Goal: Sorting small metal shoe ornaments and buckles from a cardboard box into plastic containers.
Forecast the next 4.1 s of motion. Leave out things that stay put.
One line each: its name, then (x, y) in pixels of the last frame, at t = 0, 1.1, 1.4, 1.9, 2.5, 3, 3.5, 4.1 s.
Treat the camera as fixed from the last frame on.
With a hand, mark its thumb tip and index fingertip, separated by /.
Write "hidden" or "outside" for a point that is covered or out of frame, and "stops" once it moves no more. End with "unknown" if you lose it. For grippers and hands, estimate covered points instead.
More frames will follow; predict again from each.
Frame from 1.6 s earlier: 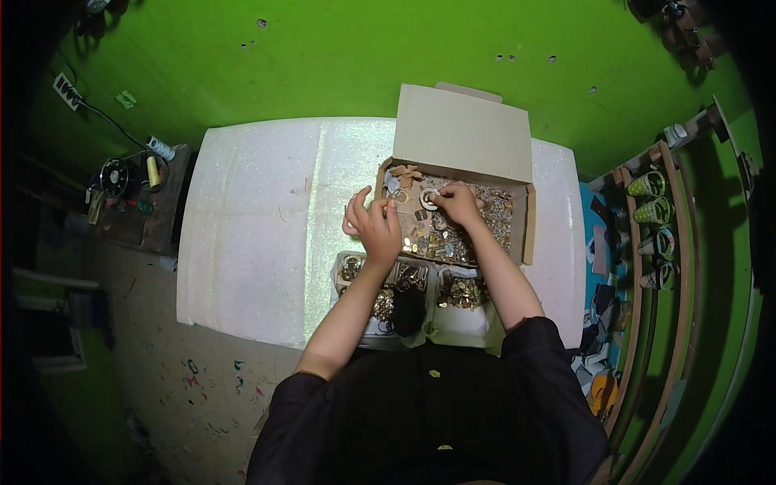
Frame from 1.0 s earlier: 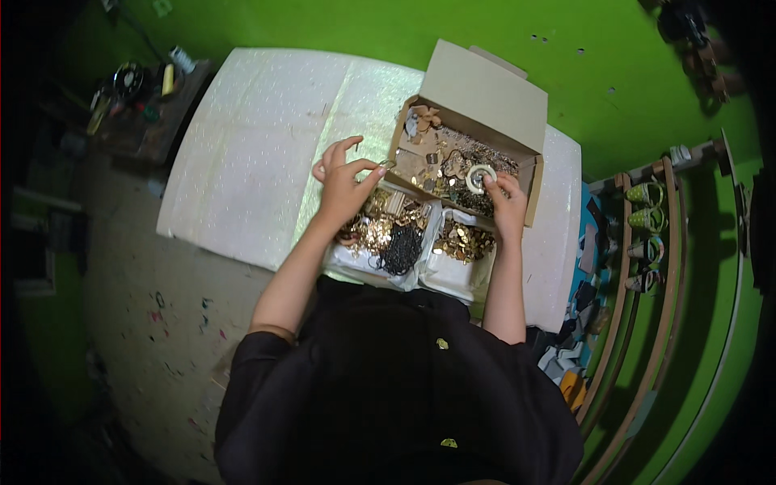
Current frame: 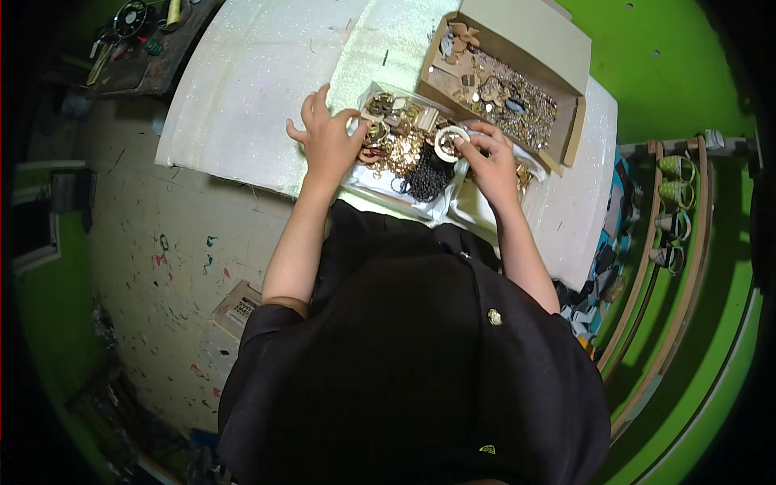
white ring buckle: (451, 143) (434, 155) (423, 158) (416, 149) (372, 121) (371, 124) stops
left hand: (370, 130)/(361, 124) (375, 139)/(370, 133) (363, 129)/(353, 126) (403, 159)/(395, 145) (361, 123)/(340, 123) (415, 112)/(415, 81) (436, 96)/(436, 64) (428, 92)/(421, 64)
right hand: (456, 147)/(461, 149) (436, 161)/(442, 160) (428, 163)/(435, 165) (421, 153)/(422, 153) (442, 146)/(444, 131) (470, 132)/(469, 119) (473, 89)/(472, 80) (484, 87)/(487, 89)

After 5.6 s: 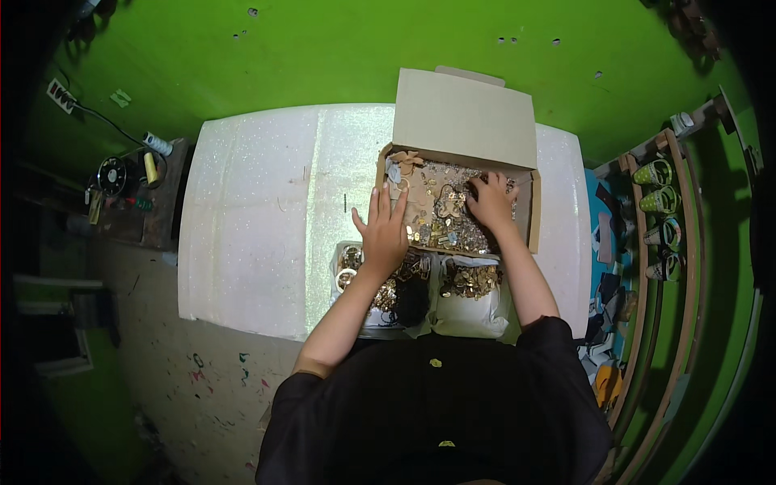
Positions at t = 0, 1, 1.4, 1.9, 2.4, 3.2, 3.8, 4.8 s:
small silver buckle: hidden hidden hidden (473, 216) (419, 260) (410, 271) (424, 260) hidden
left hand: (399, 223)/(403, 191) (426, 233)/(430, 227) (435, 241)/(436, 226) (424, 227)/(421, 223) (386, 265)/(384, 258) (400, 278)/(398, 270) (415, 268)/(417, 259) (411, 272)/(417, 246)
right hand: (470, 204)/(472, 186) (457, 245)/(453, 234) (461, 236)/(460, 231) (478, 218)/(475, 214) (427, 262)/(428, 256) (421, 280)/(422, 270) (429, 273)/(433, 265) (471, 247)/(470, 236)

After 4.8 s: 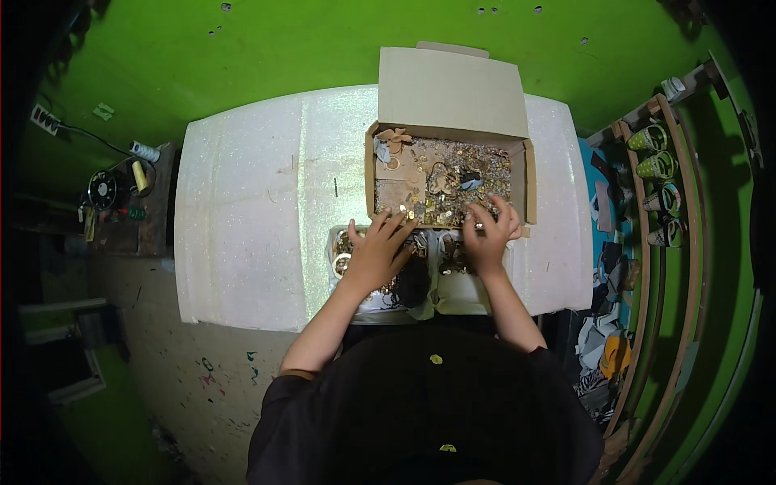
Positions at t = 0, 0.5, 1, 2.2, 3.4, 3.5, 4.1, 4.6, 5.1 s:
small dark metal buckle: hidden hidden hidden hidden hidden hidden hidden (467, 187) (443, 203)
small dark metal ornament: hidden hidden hidden hidden hidden hidden hidden (424, 191) (417, 228)
left hand: (410, 251)/(413, 223) (397, 261)/(397, 221) (398, 200)/(400, 178) (415, 204)/(410, 199) (419, 197)/(418, 192) (419, 195)/(417, 191) (419, 189)/(416, 185) (421, 195)/(416, 188) (409, 230)/(403, 224)
right hand: (469, 220)/(467, 208) (432, 204)/(421, 195) (428, 214)/(420, 210) (449, 209)/(447, 204) (454, 211)/(451, 206) (455, 210)/(451, 206) (457, 212)/(450, 206) (472, 187)/(476, 185) (447, 206)/(448, 203)

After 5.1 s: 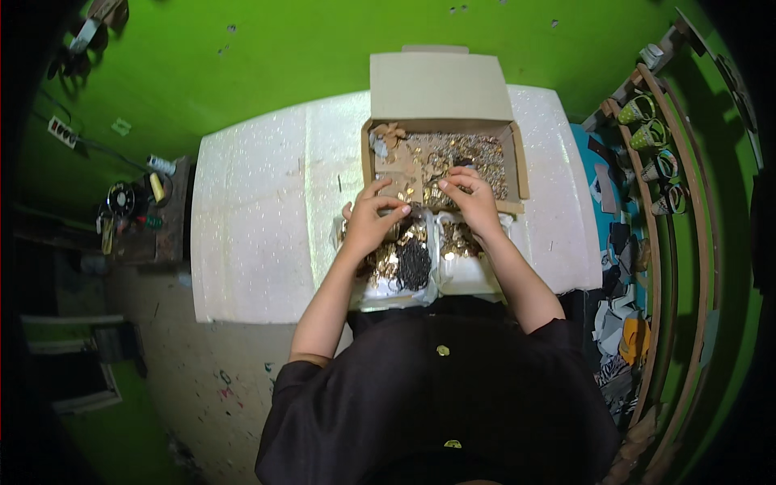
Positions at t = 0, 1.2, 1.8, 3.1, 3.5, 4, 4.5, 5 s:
small dark metal buckle: (436, 184) (416, 215) hidden hidden hidden hidden hidden hidden
small dark metal ornament: (415, 211) (393, 239) hidden hidden hidden hidden hidden hidden
tan flower-shaped ornament: (390, 133) (390, 133) (390, 133) (390, 133) (389, 142) (404, 149) (421, 156) (390, 253)
left hand: (407, 212)/(402, 209) (388, 247)/(382, 241) (404, 233)/(401, 219) (377, 185)/(372, 157) (380, 186)/(373, 158) (382, 186)/(376, 158) (386, 185)/(382, 168) (342, 246)/(331, 231)
right hand: (440, 186)/(441, 184) (424, 219)/(423, 212) (459, 225)/(455, 214) (412, 159)/(411, 146) (401, 158)/(399, 149) (408, 157)/(405, 148) (422, 167)/(428, 161) (395, 252)/(400, 248)

